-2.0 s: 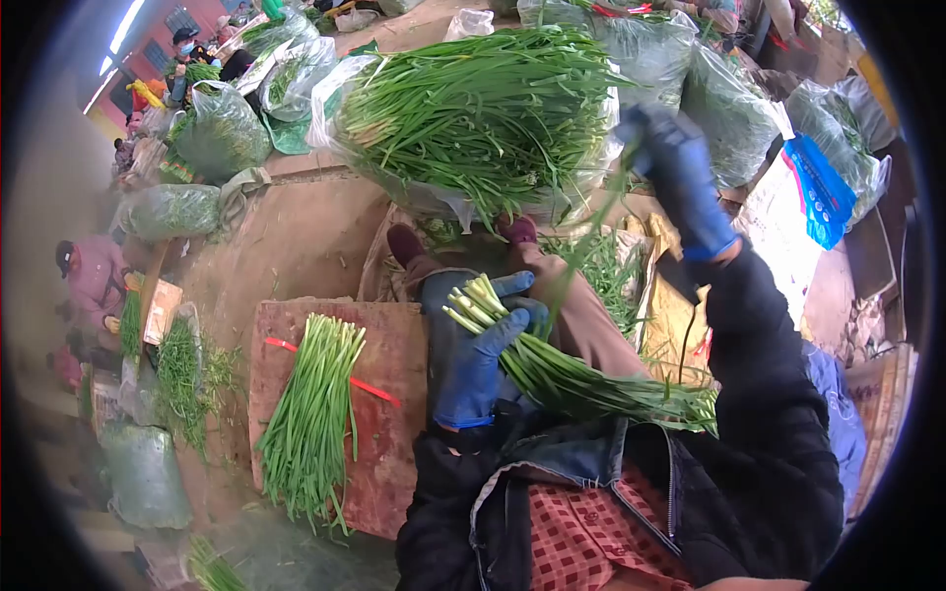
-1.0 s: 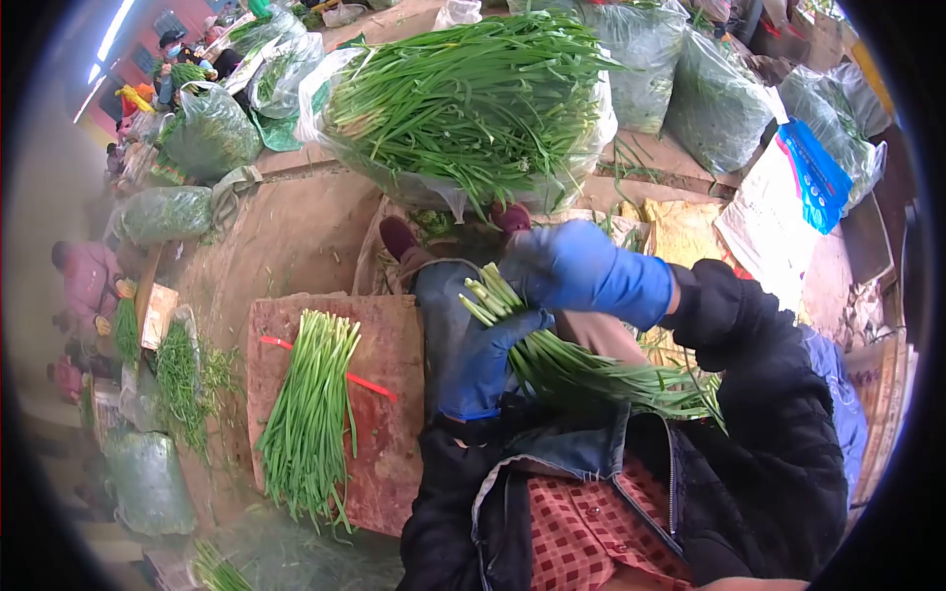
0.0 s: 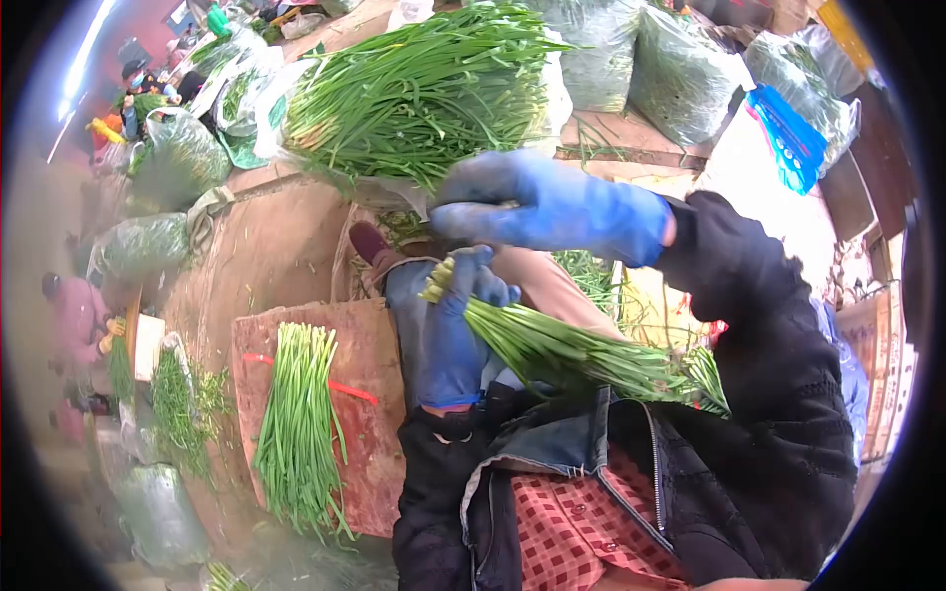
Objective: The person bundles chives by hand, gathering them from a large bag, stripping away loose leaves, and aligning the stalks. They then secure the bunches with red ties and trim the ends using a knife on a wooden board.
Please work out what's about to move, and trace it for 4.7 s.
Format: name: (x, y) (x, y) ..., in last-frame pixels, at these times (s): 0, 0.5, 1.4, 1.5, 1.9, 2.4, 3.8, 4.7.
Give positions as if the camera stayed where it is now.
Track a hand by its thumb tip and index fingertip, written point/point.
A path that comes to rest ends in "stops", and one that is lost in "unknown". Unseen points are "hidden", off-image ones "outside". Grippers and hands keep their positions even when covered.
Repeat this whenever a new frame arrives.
small bunch of cleaned chives: (559, 349) (540, 340) (543, 340) (520, 332) (468, 338) (300, 467) hidden hidden
thick bunch of aligned chives: (300, 421) (300, 421) (300, 421) (300, 421) (300, 421) (300, 421) (283, 407) (284, 428)
left hand: (465, 265)/(486, 258) (424, 272)/(454, 254) (437, 272)/(452, 258) (421, 272)/(445, 251) (448, 320)/(426, 264) (122, 455)/(131, 461) (322, 371)/(278, 344) (326, 391)/(277, 364)
right hand: (458, 279)/(470, 264) (508, 286)/(515, 284) (541, 299)/(514, 247) (511, 350)/(477, 279) (472, 373)/(459, 353) (458, 400)/(422, 372) (315, 344)/(310, 341) (319, 355)/(288, 350)

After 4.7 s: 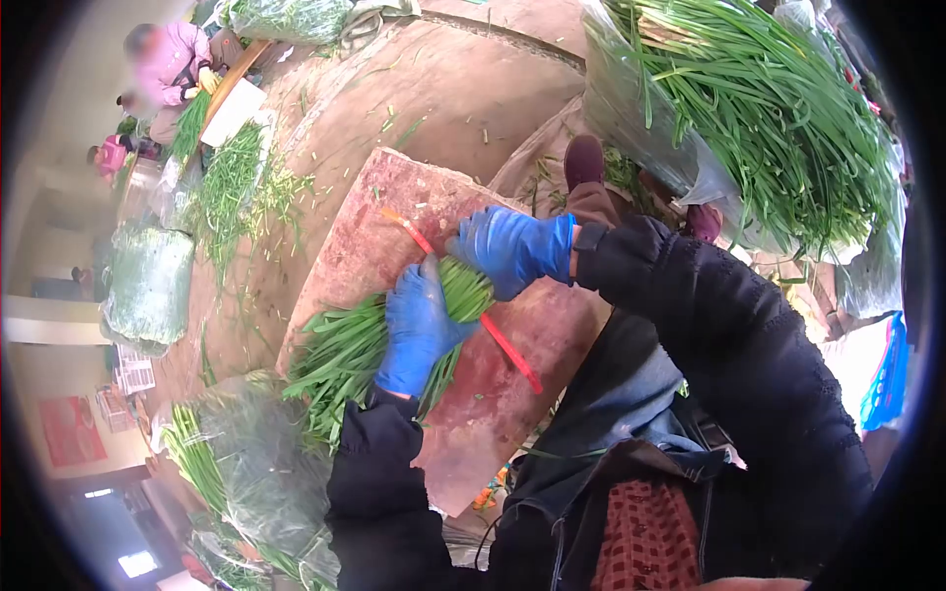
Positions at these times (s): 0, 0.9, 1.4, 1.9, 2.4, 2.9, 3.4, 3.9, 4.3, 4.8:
thick bunch of aligned chives: (381, 332) (420, 325) (417, 329) (413, 328) (424, 312) (424, 314) (410, 335) (394, 337) stops
left hand: (473, 323)/(426, 252) (472, 321)/(436, 272) (469, 324)/(433, 269) (470, 321)/(434, 269) (473, 322)/(439, 271) (475, 322)/(440, 275) (474, 318)/(435, 265) stops
right hand: (500, 282)/(457, 247) (564, 328)/(560, 315) (816, 250)/(798, 248) (730, 270)/(723, 259) (727, 66)/(720, 60) (563, 371)/(547, 363) (548, 392)/(534, 378) (553, 384)/(525, 379) (545, 380)/(519, 378) (541, 402)/(529, 397)

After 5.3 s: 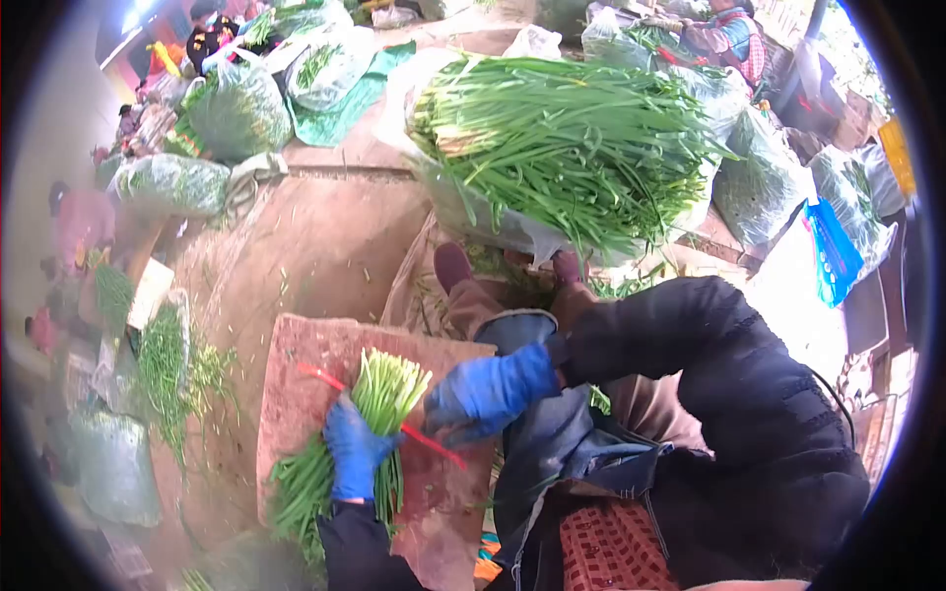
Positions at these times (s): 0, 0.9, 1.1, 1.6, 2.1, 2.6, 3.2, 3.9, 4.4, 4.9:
thick bunch of aligned chives: (352, 451) (355, 426) (358, 423) (369, 422) (363, 415) stops
large handful of leafy chives: hidden hidden hidden hidden (550, 119) (535, 115) (548, 120) (579, 179) (575, 186) (568, 196)
left hand: (401, 434)/(346, 392) (403, 433)/(349, 390) (403, 435)/(349, 390) (408, 440)/(340, 376) (423, 392)/(369, 339) (489, 198)/(500, 163) (469, 188)/(462, 163) (540, 188)/(547, 176) (556, 209)/(549, 200) (588, 219)/(602, 194)
right hand: (458, 433)/(448, 417) (515, 85)/(514, 39) (502, 96)/(516, 56) (526, 128)/(508, 61) (514, 151)/(515, 144) (513, 149)/(512, 128) (566, 132)/(557, 110) (629, 192)/(605, 159) (629, 195)/(600, 135) (598, 233)/(549, 147)

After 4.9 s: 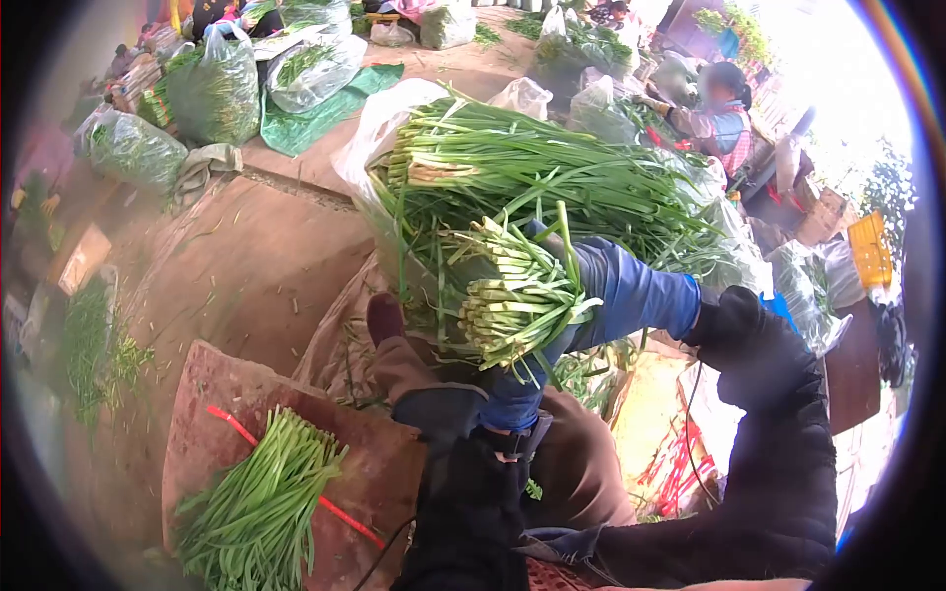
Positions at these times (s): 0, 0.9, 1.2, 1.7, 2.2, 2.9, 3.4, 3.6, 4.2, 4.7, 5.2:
large handful of leafy chives: (532, 293) (559, 288) (541, 307) (548, 315) (519, 345) (484, 485) (580, 533) (591, 521) (388, 470) (411, 460) (454, 449)
left hand: (546, 314)/(569, 293) (524, 337)/(544, 322) (546, 346)/(564, 309) (514, 312)/(511, 277) (418, 358)/(420, 276) (281, 437)/(280, 371) (339, 472)/(339, 417) (352, 493)/(356, 442) (224, 552)/(196, 491) (232, 507)/(214, 447) (278, 477)/(288, 410)
right hand: (559, 345)/(527, 240) (582, 337)/(558, 268) (569, 303)/(558, 261) (562, 348)/(546, 284) (587, 255)/(566, 211) (684, 355)/(664, 324) (700, 513)/(687, 500) (704, 505)/(700, 496) (673, 443)/(666, 452) (703, 450)/(705, 440) (660, 476)/(656, 467)

